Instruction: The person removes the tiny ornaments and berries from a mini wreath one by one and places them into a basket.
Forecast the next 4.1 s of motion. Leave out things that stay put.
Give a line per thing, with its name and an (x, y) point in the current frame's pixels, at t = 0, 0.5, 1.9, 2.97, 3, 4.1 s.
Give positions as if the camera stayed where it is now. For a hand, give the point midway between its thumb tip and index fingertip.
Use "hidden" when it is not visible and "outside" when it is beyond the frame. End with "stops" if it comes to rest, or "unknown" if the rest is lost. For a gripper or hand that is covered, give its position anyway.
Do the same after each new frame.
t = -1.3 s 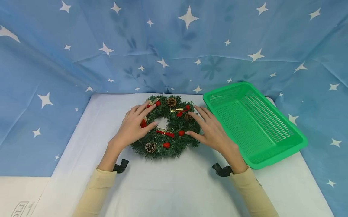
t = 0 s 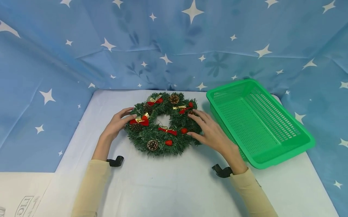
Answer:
small brown pine cone: (191, 115) (191, 115) (191, 114) (194, 110) (194, 110) (202, 104)
right hand: (191, 124) (194, 118) (192, 114) (195, 110) (195, 110) (203, 104)

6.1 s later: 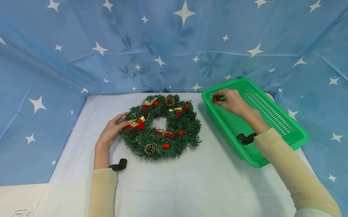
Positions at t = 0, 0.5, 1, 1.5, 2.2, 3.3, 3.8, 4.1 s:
small brown pine cone: (216, 98) (217, 101) (215, 103) (215, 105) stops
right hand: (218, 99) (219, 102) (216, 106) (217, 106) (216, 107) (219, 103) (220, 100) (218, 98)

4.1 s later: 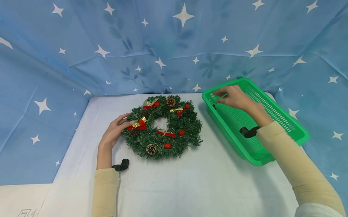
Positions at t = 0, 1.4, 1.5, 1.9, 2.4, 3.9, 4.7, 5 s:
right hand: (218, 98) (193, 97) (192, 98) (187, 99) (181, 100) (172, 101) (174, 99) (175, 99)

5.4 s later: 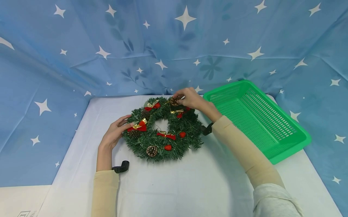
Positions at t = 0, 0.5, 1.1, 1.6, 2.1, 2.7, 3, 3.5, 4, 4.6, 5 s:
small brown pine cone: (173, 101) (179, 100) (186, 99) (193, 98) (199, 96) (204, 94) (207, 94) (213, 96) (218, 99) (221, 102) (222, 103)
right hand: (178, 100) (182, 99) (189, 98) (196, 97) (203, 95) (208, 92) (212, 92) (218, 94) (223, 97) (226, 101) (226, 102)

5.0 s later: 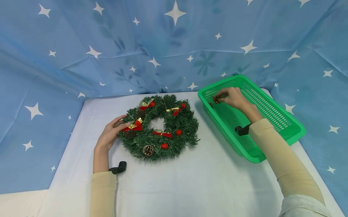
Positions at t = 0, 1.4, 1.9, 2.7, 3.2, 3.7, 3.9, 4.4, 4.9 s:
right hand: (221, 98) (219, 101) (220, 100) (220, 97) (219, 96) (219, 95) (218, 95) (215, 97) (210, 98)

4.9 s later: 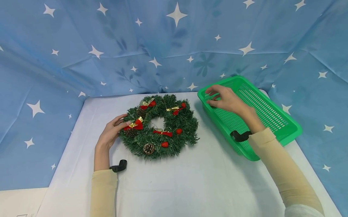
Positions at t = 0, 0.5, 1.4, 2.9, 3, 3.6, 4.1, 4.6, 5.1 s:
right hand: (209, 98) (203, 102) (196, 108) (168, 133) (166, 135) (154, 145) (149, 150) stops

